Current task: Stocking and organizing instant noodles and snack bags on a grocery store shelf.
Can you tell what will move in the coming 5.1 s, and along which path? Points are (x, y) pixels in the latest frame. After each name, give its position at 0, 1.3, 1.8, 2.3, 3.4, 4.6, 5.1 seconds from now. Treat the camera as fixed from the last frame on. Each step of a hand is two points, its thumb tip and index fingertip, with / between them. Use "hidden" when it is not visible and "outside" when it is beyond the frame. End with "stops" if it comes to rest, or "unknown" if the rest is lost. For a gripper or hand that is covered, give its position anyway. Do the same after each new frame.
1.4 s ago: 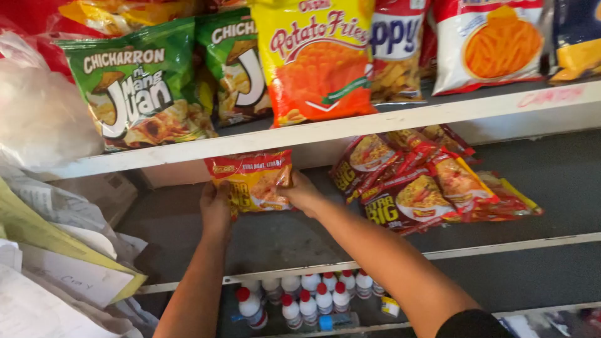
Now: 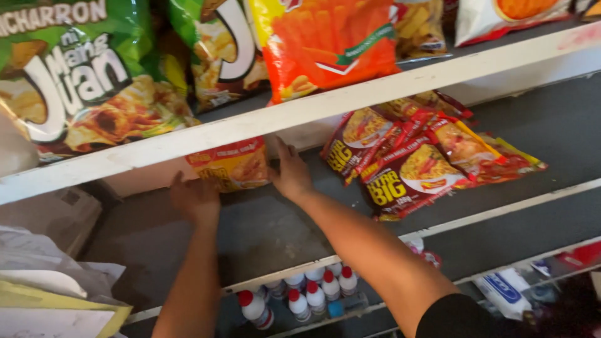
yellow-orange Xtra Big noodle pack: (230, 165) (237, 149) stops
maroon Xtra Big noodle pack: (409, 177) (430, 175) (412, 176) (273, 191) (247, 180) (239, 174) (244, 177)
left hand: (207, 179)/(183, 172) (423, 183)/(392, 164) (386, 175)/(379, 163) (220, 173)/(231, 166) (209, 186)/(213, 186) (181, 190)/(197, 192) (232, 189)/(216, 184)
right hand: (267, 171)/(279, 136) (473, 168)/(490, 143) (454, 180)/(471, 142) (292, 196)/(289, 173) (264, 179)/(263, 163) (277, 175)/(277, 171) (281, 178)/(282, 166)

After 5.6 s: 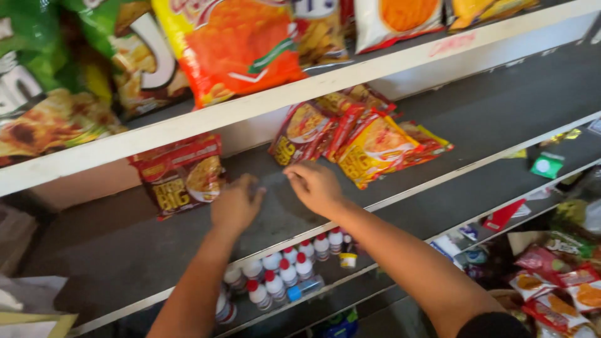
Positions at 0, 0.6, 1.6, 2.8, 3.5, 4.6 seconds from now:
maroon Xtra Big noodle pack: (300, 132) (305, 125) (314, 204) (262, 258) (200, 206) (185, 199)
left hand: (263, 191)/(252, 180) (305, 154)/(297, 127) (271, 274)/(263, 262) (186, 269)/(190, 273) (153, 215)/(156, 206) (127, 190)/(122, 191)
right hand: (289, 174)/(286, 171) (354, 167)/(350, 161) (363, 200)/(341, 182) (305, 230)/(288, 224) (237, 174)/(223, 174) (212, 209)/(220, 157)

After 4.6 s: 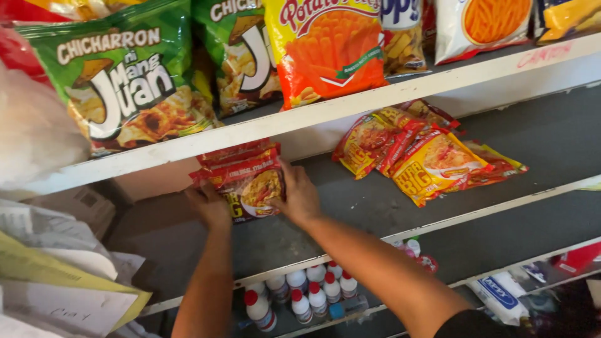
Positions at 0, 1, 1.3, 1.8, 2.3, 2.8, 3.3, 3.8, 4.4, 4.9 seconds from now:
maroon Xtra Big noodle pack: (247, 191) (245, 170) stops
yellow cheesy Xtra Big noodle pack: (365, 144) (365, 144) (378, 139) (387, 172) (371, 222) (339, 250) (304, 256) (268, 221) (246, 199) (252, 203)
left hand: (203, 177)/(197, 178) (378, 183)/(373, 161) (376, 167)/(370, 152) (381, 187)/(379, 182) (388, 293)/(388, 286) (295, 270)/(291, 261) (265, 266)/(257, 266) (225, 221)/(217, 223) (187, 193)/(191, 193) (195, 191)/(203, 191)
right hand: (271, 201)/(284, 155) (390, 182)/(390, 171) (408, 189)/(407, 185) (411, 161)/(386, 176) (421, 211)/(397, 187) (403, 245)/(387, 207) (356, 224)/(351, 215) (312, 175)/(313, 180) (269, 153)/(277, 152) (276, 158)/(289, 142)

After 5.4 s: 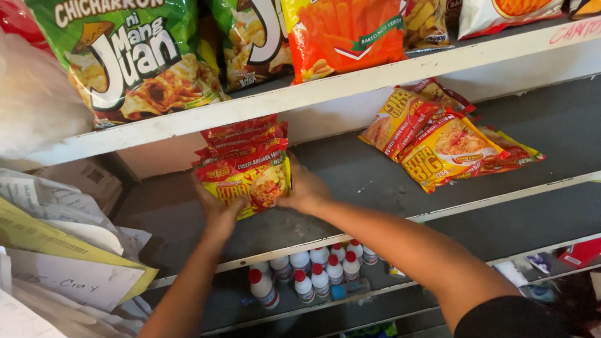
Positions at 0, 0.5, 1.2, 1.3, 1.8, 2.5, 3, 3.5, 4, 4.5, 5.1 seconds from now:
yellow Xtra Big noodle pack: (448, 151) (448, 151) (448, 151) (448, 151) (445, 156) (430, 169) (426, 163) (421, 205) (361, 218) (277, 207) (265, 202)
left hand: (241, 191)/(196, 174) (247, 195)/(219, 175) (227, 186)/(183, 173) (223, 186)/(184, 171) (414, 185)/(396, 176) (431, 169)/(419, 167) (410, 156)/(403, 151) (433, 195)/(430, 198) (336, 212)/(339, 212) (219, 187)/(227, 204) (205, 185)/(216, 194)
right hand: (274, 204)/(285, 149) (277, 197)/(288, 146) (281, 182)/(302, 167) (297, 179)/(315, 166) (479, 137)/(511, 110) (480, 166)/(470, 152) (490, 176)/(493, 159) (488, 190)/(469, 196) (441, 179)/(428, 198) (321, 170)/(328, 188) (295, 187)/(306, 173)

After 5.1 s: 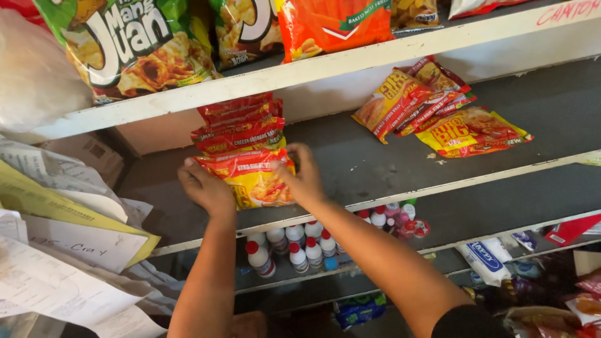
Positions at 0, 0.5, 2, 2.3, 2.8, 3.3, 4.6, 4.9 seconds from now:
yellow Xtra Big noodle pack: (252, 178) (240, 173) (237, 159) stops
yellow Xtra Big noodle pack: (392, 103) (392, 103) (392, 103) (392, 103) (393, 104) (396, 128) (290, 197) (268, 206)
left hand: (190, 160)/(202, 169) (179, 155)/(180, 155) (354, 160)/(349, 139) (405, 140)/(394, 121) (405, 130)/(389, 107) (417, 165)/(423, 139) (260, 208)/(261, 211) (221, 215)/(227, 219)
right hand: (276, 164)/(288, 150) (259, 150)/(268, 141) (374, 152)/(382, 120) (425, 151)/(438, 120) (447, 153)/(454, 127) (467, 132)/(442, 131) (339, 187)/(327, 182) (327, 182)/(313, 187)

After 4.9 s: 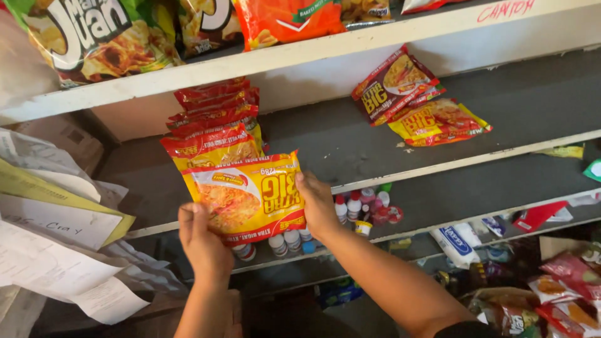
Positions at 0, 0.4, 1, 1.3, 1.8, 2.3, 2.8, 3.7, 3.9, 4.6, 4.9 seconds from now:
yellow Xtra Big noodle pack: (247, 199) (270, 260) (263, 196) (237, 189) (221, 167) (220, 169) (215, 171) stops
maroon Xtra Big noodle pack: (394, 84) (394, 84) (394, 84) (394, 84) (394, 84) (394, 84) (394, 84) (391, 93) (392, 92) (357, 106) (362, 124)
left hand: (196, 207)/(202, 211) (245, 261)/(242, 260) (200, 240)/(190, 224) (185, 207)/(195, 200) (162, 167)/(167, 169) (158, 170)/(159, 170) (284, 170)/(281, 163) (409, 115)/(378, 86) (415, 115)/(389, 81) (364, 130)/(359, 104) (372, 157)/(389, 143)
right hand: (301, 176)/(288, 181) (295, 243)/(302, 198) (293, 194)/(288, 198) (268, 194)/(265, 196) (255, 150)/(257, 146) (254, 154)/(262, 145) (307, 148)/(317, 129) (439, 149)/(449, 119) (443, 150)/(454, 120) (449, 126)/(434, 119) (398, 126)/(386, 119)

